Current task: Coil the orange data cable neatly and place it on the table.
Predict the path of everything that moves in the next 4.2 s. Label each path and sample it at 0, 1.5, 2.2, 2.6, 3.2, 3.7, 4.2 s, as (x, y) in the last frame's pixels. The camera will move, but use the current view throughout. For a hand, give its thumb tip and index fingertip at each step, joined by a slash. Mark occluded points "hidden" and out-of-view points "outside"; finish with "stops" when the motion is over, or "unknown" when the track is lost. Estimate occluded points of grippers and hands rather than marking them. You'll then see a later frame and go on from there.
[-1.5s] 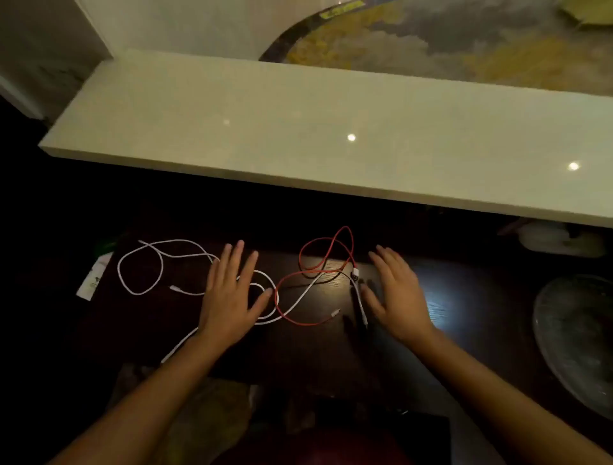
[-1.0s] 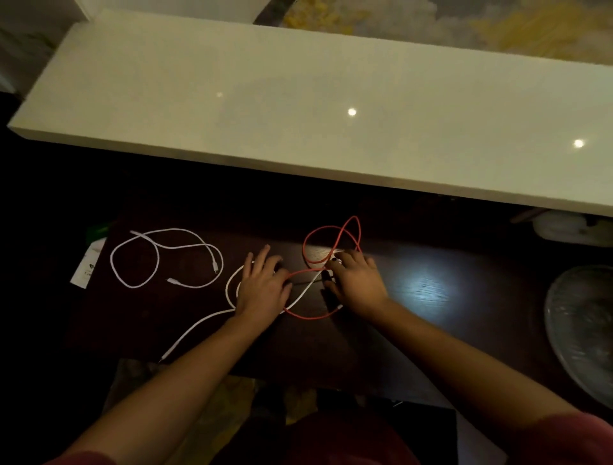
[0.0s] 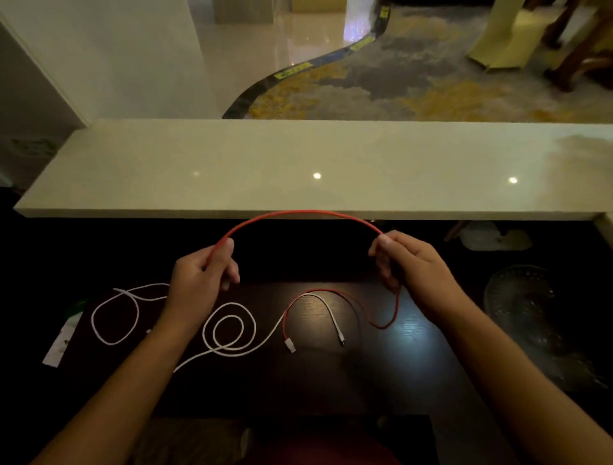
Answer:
orange data cable: (335, 215) (281, 273) (310, 323) (373, 374) (328, 299) (350, 350) (327, 277)
left hand: (227, 239)/(236, 274) (299, 326)/(331, 265) (323, 328)/(346, 301) (380, 418)/(420, 410) (342, 323)/(379, 295) (358, 378)/(391, 370) (358, 316)/(402, 294)
right hand: (380, 240)/(371, 256) (279, 318)/(265, 350) (315, 370)/(322, 391) (368, 269)/(370, 298) (342, 357)/(352, 383) (363, 314)/(354, 329) (322, 315)/(308, 358)

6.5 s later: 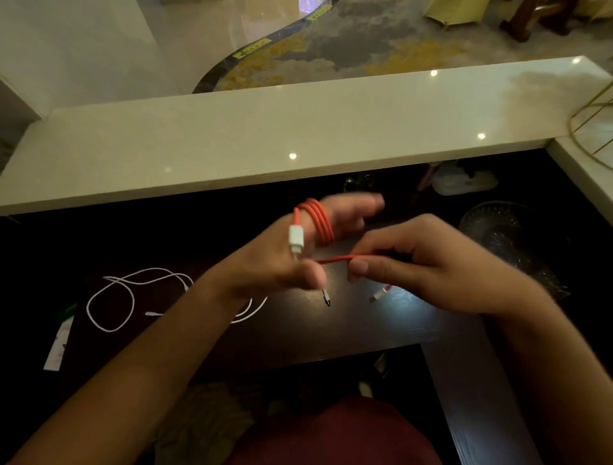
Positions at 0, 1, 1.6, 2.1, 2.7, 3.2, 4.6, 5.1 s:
orange data cable: (319, 221) (307, 222) (303, 231) (278, 211) (289, 218) (302, 228) (279, 209) (279, 219)
left hand: (328, 299)/(361, 216) (287, 175)/(346, 195) (267, 184)/(352, 207) (228, 171)/(307, 182) (252, 173)/(327, 191) (282, 185)/(343, 194) (231, 175)/(313, 185) (213, 175)/(304, 191)
right hand: (350, 262)/(350, 276) (356, 258)/(342, 228) (360, 238)/(334, 217) (305, 283)/(300, 301) (338, 212)/(329, 217) (319, 226)/(309, 231) (288, 261)/(279, 245) (316, 258)/(322, 270)

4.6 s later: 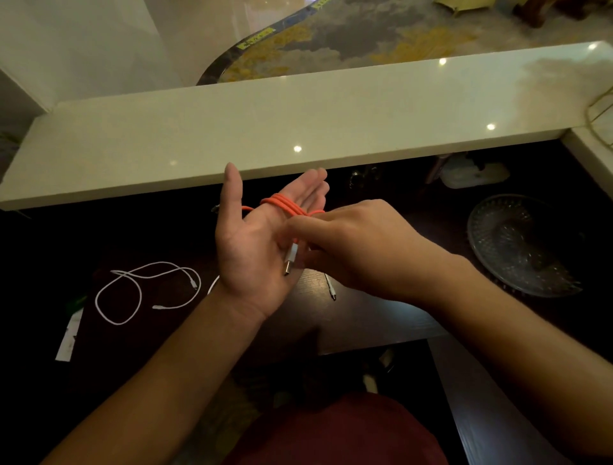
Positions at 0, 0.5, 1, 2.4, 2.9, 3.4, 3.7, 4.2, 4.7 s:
orange data cable: (285, 204) (285, 214) (305, 222) (306, 210) (298, 209) (295, 203) (298, 213) (296, 201) (311, 217)
left hand: (236, 169)/(320, 179) (218, 169)/(310, 185) (246, 177)/(336, 191) (296, 164)/(333, 172) (272, 164)/(325, 170) (253, 175)/(318, 173) (282, 168)/(333, 174) (251, 175)/(327, 172) (293, 190)/(334, 189)
right hand: (294, 257)/(286, 241) (324, 255)/(330, 267) (340, 205)/(354, 201) (344, 207)/(343, 191) (330, 222)/(308, 202) (329, 206)/(315, 192) (321, 215)/(305, 208) (301, 238)/(291, 223) (321, 236)/(319, 222)

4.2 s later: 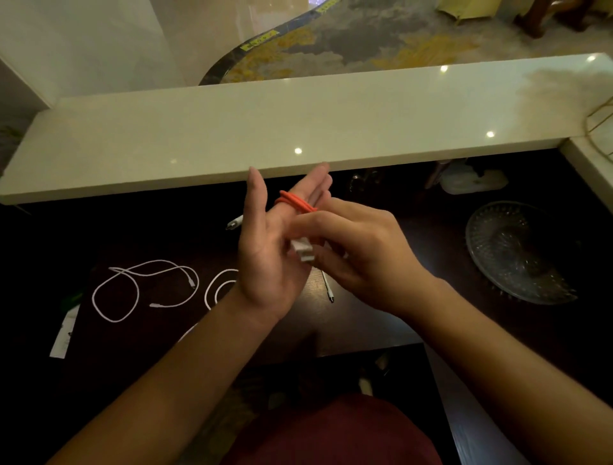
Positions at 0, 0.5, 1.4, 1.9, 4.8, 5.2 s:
orange data cable: (298, 202) (312, 218) (330, 281) (330, 268) (335, 255) (344, 264)
left hand: (255, 175)/(329, 174) (295, 191)/(336, 191) (338, 230)/(392, 266) (348, 236)/(391, 287) unknown
right hand: (302, 239)/(293, 223) (322, 237)/(321, 223) (326, 250)/(316, 271) (344, 221)/(352, 247) (384, 292)/(335, 261) (358, 308)/(350, 278)

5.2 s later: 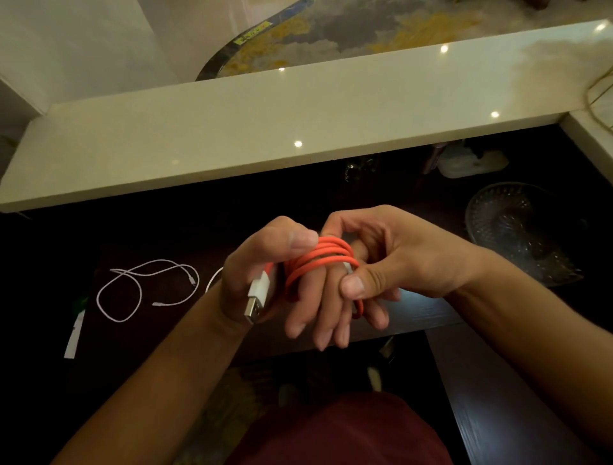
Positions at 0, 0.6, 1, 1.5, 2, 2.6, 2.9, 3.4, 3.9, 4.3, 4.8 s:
orange data cable: (321, 253) (318, 229) (312, 212) (325, 223) (335, 251) (331, 249) (336, 247) (359, 252) (365, 266) (367, 275) (365, 278)
right hand: (335, 297)/(329, 267) (339, 241)/(348, 242) (335, 232)/(343, 222) (351, 210)/(353, 207) (330, 208)/(347, 260) (378, 206)/(381, 230) (359, 219)/(339, 244) (368, 249)/(364, 247) (373, 265)/(374, 260) (377, 277)/(378, 270) (374, 279)/(372, 265)

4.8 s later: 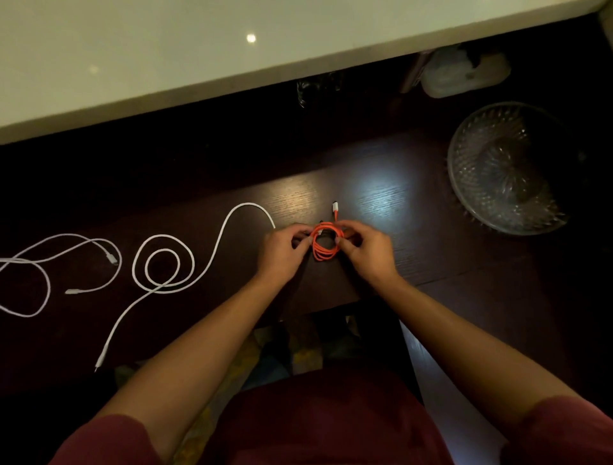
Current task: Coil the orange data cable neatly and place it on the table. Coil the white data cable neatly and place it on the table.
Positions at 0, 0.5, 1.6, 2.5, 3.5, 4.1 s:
thick white data cable: (166, 268) (166, 268) (163, 267) (68, 308) (157, 334) (37, 265)
left hand: (311, 241)/(313, 232) (261, 242)/(253, 218) (121, 311)/(118, 310) (90, 349)/(149, 331) (186, 413)/(238, 356) (74, 296)/(113, 220)
right hand: (336, 243)/(334, 225) (322, 232)/(326, 197) (216, 273)/(224, 265) outside outside/(23, 312) (119, 318)/(135, 333)

